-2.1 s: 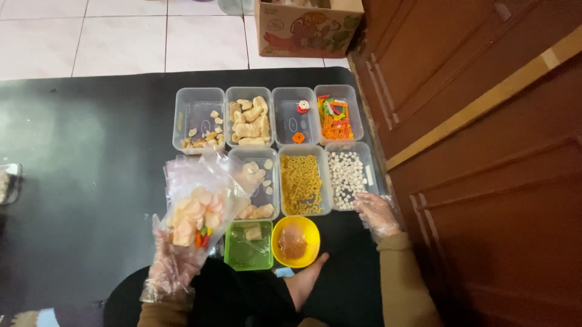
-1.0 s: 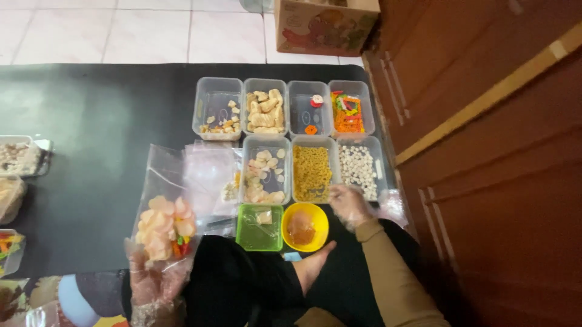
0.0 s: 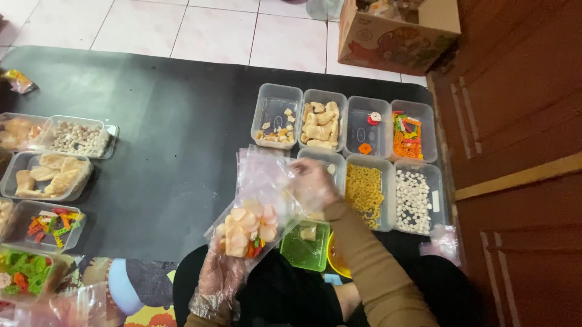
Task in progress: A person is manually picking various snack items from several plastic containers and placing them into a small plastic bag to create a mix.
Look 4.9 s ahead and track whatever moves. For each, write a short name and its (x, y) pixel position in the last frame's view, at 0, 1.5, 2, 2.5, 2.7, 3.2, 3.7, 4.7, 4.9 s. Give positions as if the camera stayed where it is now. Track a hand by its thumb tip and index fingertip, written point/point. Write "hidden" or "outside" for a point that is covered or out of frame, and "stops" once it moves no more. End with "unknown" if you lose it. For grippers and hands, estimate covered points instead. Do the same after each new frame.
clear plastic bag of mixed crackers: (250, 225) (285, 262) (249, 232) (262, 233) (269, 234) (279, 245) (298, 253) (263, 238) (265, 238)
small packet of white balls: hidden (302, 258) (278, 241) (263, 232) (274, 230) (288, 245) (301, 257) (270, 239) (271, 240)
small packet of yellow macaroni: (300, 200) (300, 200) (290, 192) (284, 186) (331, 180) (353, 214) (311, 234) (269, 219) (272, 220)
left hand: (220, 236)/(244, 214) (236, 281)/(258, 242) (207, 240)/(235, 226) (218, 240)/(236, 227) (226, 240)/(242, 225) (234, 248)/(245, 231) (237, 246)/(248, 235) (219, 239)/(238, 226) (221, 242)/(242, 228)
right hand: (294, 173)/(293, 163) (326, 269)/(334, 236) (301, 197)/(292, 174) (295, 206)/(284, 186) (338, 187)/(336, 170) (371, 228)/(368, 206) (344, 252)/(337, 235) (315, 191)/(307, 178) (283, 217)/(305, 187)

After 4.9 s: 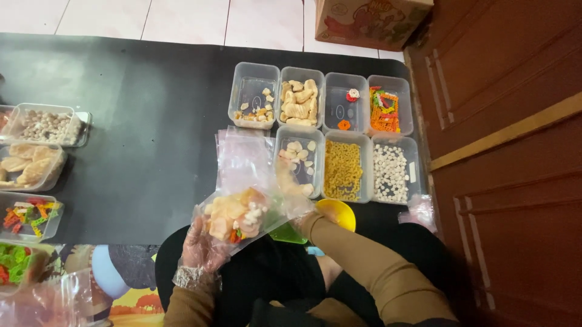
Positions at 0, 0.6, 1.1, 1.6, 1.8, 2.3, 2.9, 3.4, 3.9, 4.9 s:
clear plastic bag of mixed crackers: (244, 213) (258, 215) (298, 229) (307, 238) (309, 231) (306, 227) (276, 208) (280, 210) (292, 214) (311, 223)
small packet of white balls: (252, 216) (273, 215) (313, 235) (314, 247) (314, 240) (313, 235) (282, 211) (289, 214) (302, 227) (322, 227)
small packet of yellow macaroni: (252, 197) (271, 199) hidden hidden hidden hidden hidden hidden hidden hidden
small beige seasoning sachet: hidden (328, 215) (339, 205) hidden hidden hidden hidden hidden hidden hidden
small sachet of red-brown powder: (328, 224) (328, 224) hidden hidden hidden hidden (318, 217) (327, 208) (335, 198) (329, 202)
left hand: (200, 218)/(220, 204) (213, 221)/(231, 209) (254, 232)/(269, 220) (268, 230)/(283, 222) (263, 228)/(278, 221) (250, 224)/(265, 214) (234, 212)/(250, 209) (239, 218)/(261, 206) (247, 218)/(268, 209) (267, 229)/(275, 220)
right hand: (263, 194)/(283, 163) (326, 212)/(332, 199) (348, 207)/(356, 204) (344, 240)/(324, 225) (336, 226)/(319, 214) (338, 215)/(329, 208) (320, 211)/(315, 211) (348, 196)/(348, 188) (338, 196)/(343, 188) (357, 218)/(353, 204)

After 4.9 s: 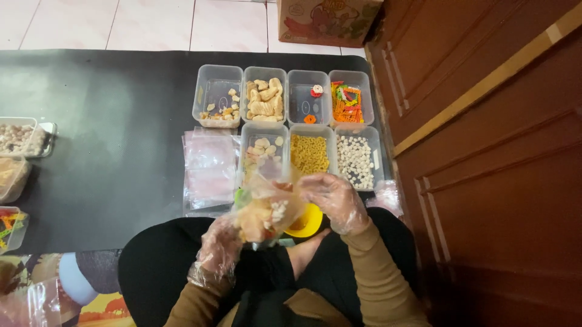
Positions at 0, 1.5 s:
clear plastic bag of mixed crackers: (267, 209) (282, 247)
left hand: (228, 220)/(238, 211) (276, 240)/(280, 231)
right hand: (305, 197)/(302, 185) (312, 244)/(308, 223)

